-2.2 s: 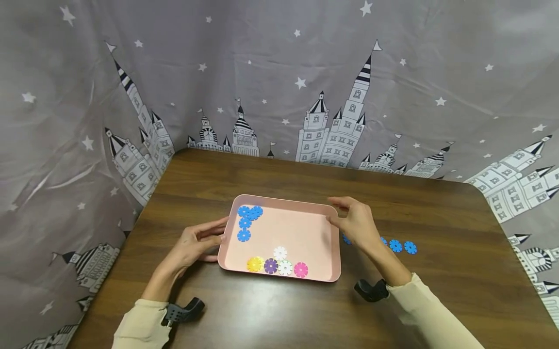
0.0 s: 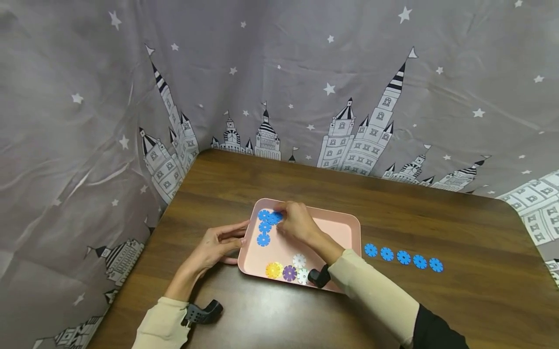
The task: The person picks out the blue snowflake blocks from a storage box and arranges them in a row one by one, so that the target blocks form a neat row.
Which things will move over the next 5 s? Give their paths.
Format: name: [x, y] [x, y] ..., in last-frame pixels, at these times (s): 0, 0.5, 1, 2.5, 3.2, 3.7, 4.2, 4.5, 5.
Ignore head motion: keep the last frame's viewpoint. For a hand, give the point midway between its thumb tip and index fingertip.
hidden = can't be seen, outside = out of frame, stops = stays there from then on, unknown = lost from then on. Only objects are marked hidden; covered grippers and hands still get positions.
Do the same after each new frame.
blue snowflake block: [271, 219] [271, 219] [274, 218] [402, 234] [457, 259] [458, 262] [457, 263] stops
right hand: [267, 216] [262, 217] [262, 216] [391, 229] [443, 254] [443, 257] [445, 255] [426, 237] [370, 220]

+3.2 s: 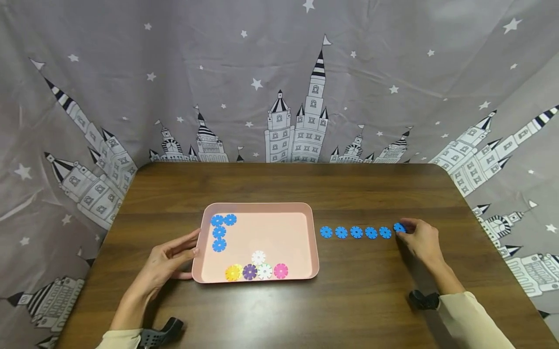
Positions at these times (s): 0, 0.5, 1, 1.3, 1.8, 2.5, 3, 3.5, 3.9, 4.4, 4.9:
right hand: [389, 225] [388, 228] [389, 226] [369, 214] [316, 206] [264, 215] [247, 220] [235, 223] [227, 222] [219, 223] [216, 224]

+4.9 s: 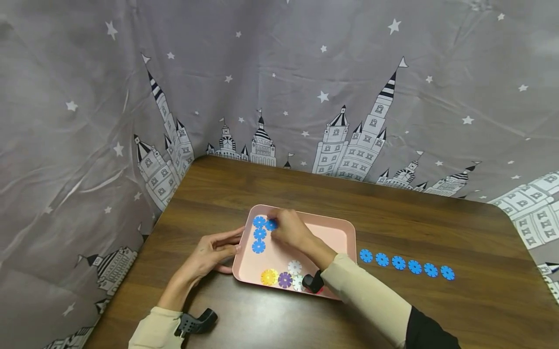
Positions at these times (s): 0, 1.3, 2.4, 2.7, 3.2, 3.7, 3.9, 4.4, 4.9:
blue snowflake block: [272, 225] [324, 219] [463, 258] [467, 266] [467, 268] [464, 273] stops
right hand: [261, 224] [311, 217] [447, 252] [452, 261] [450, 263] [452, 254] [431, 240] [358, 228] [309, 223]

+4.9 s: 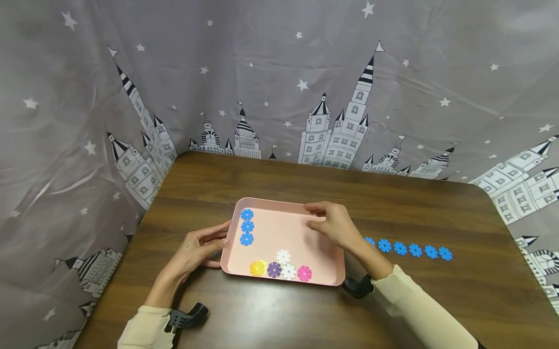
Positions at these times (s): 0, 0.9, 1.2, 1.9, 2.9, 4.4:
blue snowflake block: [246, 214] [246, 214] [246, 214] [246, 214] [245, 217] [367, 212]
right hand: [295, 215] [259, 213] [253, 213] [246, 214] [231, 218] [354, 209]

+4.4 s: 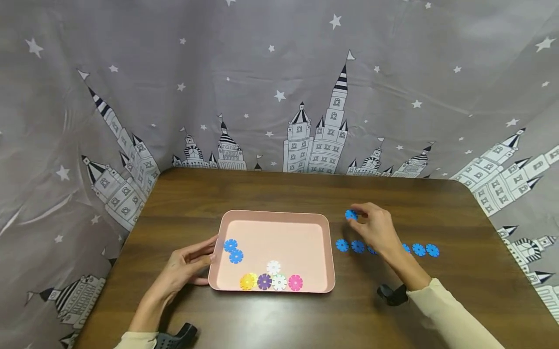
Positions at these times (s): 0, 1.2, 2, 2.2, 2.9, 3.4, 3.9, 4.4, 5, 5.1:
blue snowflake block: [351, 215] [448, 245] [446, 251] stops
right hand: [339, 213] [435, 243] [415, 226] [379, 215] [272, 222] [248, 231] [233, 235] [221, 238] [215, 244] [216, 243]

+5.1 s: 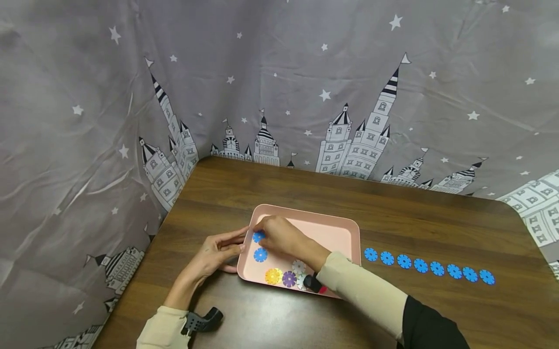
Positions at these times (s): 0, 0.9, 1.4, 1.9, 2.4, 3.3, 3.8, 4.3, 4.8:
blue snowflake block: [259, 236] [261, 238] [259, 237] [260, 236] [305, 224] [449, 239] [507, 267] [509, 273] [506, 272]
right hand: [246, 234] [249, 238] [247, 236] [249, 236] [292, 223] [435, 236] [490, 262] [492, 268] [494, 264]

